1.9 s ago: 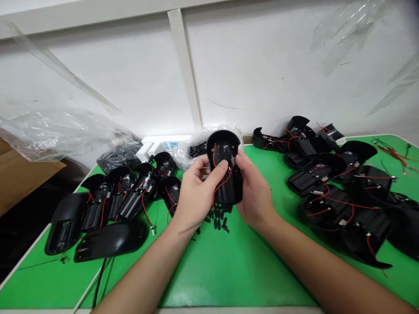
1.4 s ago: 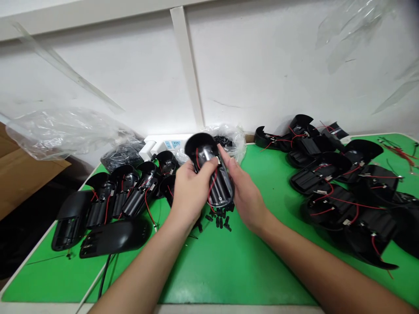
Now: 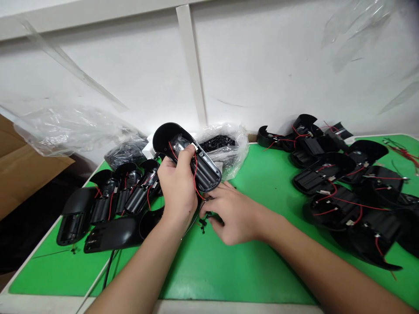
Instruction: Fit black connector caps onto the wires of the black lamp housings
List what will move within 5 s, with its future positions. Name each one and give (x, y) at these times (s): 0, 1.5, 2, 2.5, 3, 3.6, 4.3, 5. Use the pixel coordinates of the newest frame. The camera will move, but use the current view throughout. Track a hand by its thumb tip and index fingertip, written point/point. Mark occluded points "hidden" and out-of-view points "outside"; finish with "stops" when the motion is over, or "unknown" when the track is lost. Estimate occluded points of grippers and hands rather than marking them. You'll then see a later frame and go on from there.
right hand: (214, 221)/(204, 220) (205, 247)/(202, 255) (211, 229)/(208, 234) (207, 223)/(211, 232) (213, 210)/(217, 216) (205, 206)/(205, 204) (218, 200)/(215, 203) (215, 223)/(216, 209)

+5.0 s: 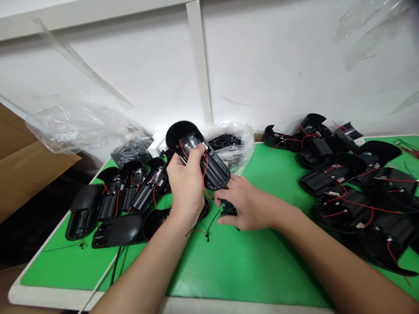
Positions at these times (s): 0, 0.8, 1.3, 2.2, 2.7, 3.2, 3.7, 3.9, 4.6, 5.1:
black lamp housing with red wire: (198, 156) (198, 156) (197, 156) (211, 165) (216, 167) (219, 167) (220, 168) (221, 168) (222, 168) (218, 167)
left hand: (204, 143)/(196, 156) (203, 143)/(198, 155) (202, 143)/(197, 154) (218, 152)/(208, 154) (225, 156)/(216, 156) (226, 157)/(218, 156) (229, 157)/(222, 153) (229, 157)/(222, 153) (230, 158)/(222, 153) (230, 157)/(221, 148)
right hand: (221, 221)/(222, 208) (225, 230)/(222, 203) (223, 204)/(217, 200) (231, 164)/(229, 160) (233, 164)/(234, 158) (232, 162)/(232, 156) (232, 162)/(231, 156) (232, 163)/(231, 157) (233, 163)/(234, 157) (230, 166)/(240, 159)

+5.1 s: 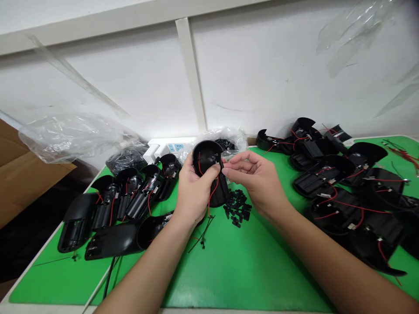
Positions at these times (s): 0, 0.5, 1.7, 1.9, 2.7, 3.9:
black lamp housing with red wire: (211, 174) (212, 176) (220, 184) (220, 185) (205, 176) (213, 178)
left hand: (222, 163)/(214, 155) (224, 165)/(216, 158) (206, 150)/(224, 161) (206, 151)/(224, 161) (215, 164)/(201, 153) (182, 145)/(198, 148)
right hand: (222, 173)/(232, 165) (224, 174)/(226, 187) (228, 188)/(244, 196) (229, 188)/(244, 196) (214, 180)/(207, 170) (221, 161)/(206, 177)

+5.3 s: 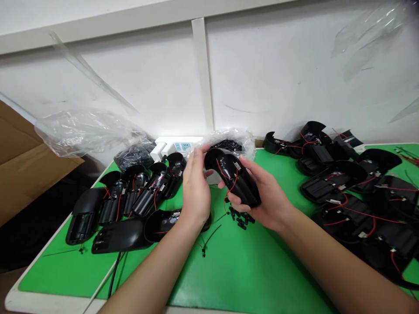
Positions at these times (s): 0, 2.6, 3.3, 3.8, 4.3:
black lamp housing with red wire: (232, 177) (197, 185) stops
black lamp housing with red wire: (345, 218) (338, 171) (239, 174) (257, 178) (252, 180)
left hand: (198, 149)/(212, 148) (299, 228)/(274, 187) (225, 167)/(257, 181) (244, 177)/(264, 195) (262, 188)/(258, 184)
right hand: (239, 158)/(225, 173) (349, 156)/(343, 158) (262, 178)/(259, 156) (274, 162)/(249, 159) (261, 168)/(246, 159)

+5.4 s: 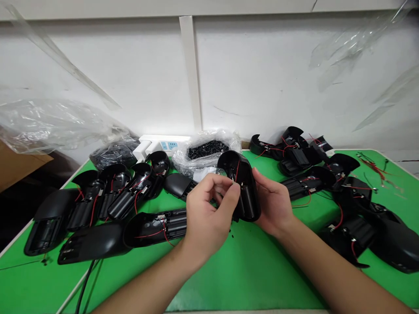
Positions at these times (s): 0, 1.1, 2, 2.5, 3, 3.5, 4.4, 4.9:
left hand: (238, 184)/(234, 189) (233, 175)/(224, 183) (245, 181)/(240, 177) (248, 183)/(242, 177) (247, 184)/(241, 178) (245, 186)/(236, 180) (244, 185)/(239, 185) (240, 183)/(238, 182)
right hand: (251, 166)/(237, 170) (250, 169)/(234, 178) (248, 171)/(234, 169) (248, 170)/(235, 172) (247, 172)/(234, 164) (243, 177)/(230, 163) (243, 176)/(229, 165) (243, 173)/(231, 169)

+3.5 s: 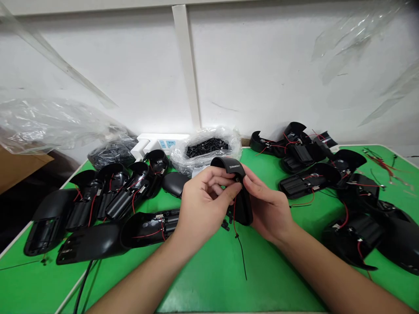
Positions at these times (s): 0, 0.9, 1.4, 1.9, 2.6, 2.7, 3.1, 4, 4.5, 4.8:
black lamp housing with red wire: (236, 189) (234, 189) (234, 189) (236, 180) (192, 168) (192, 168) (194, 169) (197, 170) (200, 171) (200, 171)
left hand: (244, 185)/(235, 178) (242, 184)/(238, 184) (239, 182)/(237, 181) (237, 174)/(215, 161) (199, 158)/(189, 166) (199, 158)/(189, 167) (202, 160)/(191, 167) (206, 161)/(194, 167) (209, 162)/(196, 171) (209, 162)/(196, 170)
right hand: (242, 175)/(229, 161) (241, 174)/(228, 163) (242, 171)/(229, 167) (249, 166)/(231, 158) (230, 185)/(225, 180) (226, 193)/(219, 186) (216, 204)/(211, 195) (207, 219)/(206, 200) (211, 207)/(210, 200) (209, 210)/(210, 197)

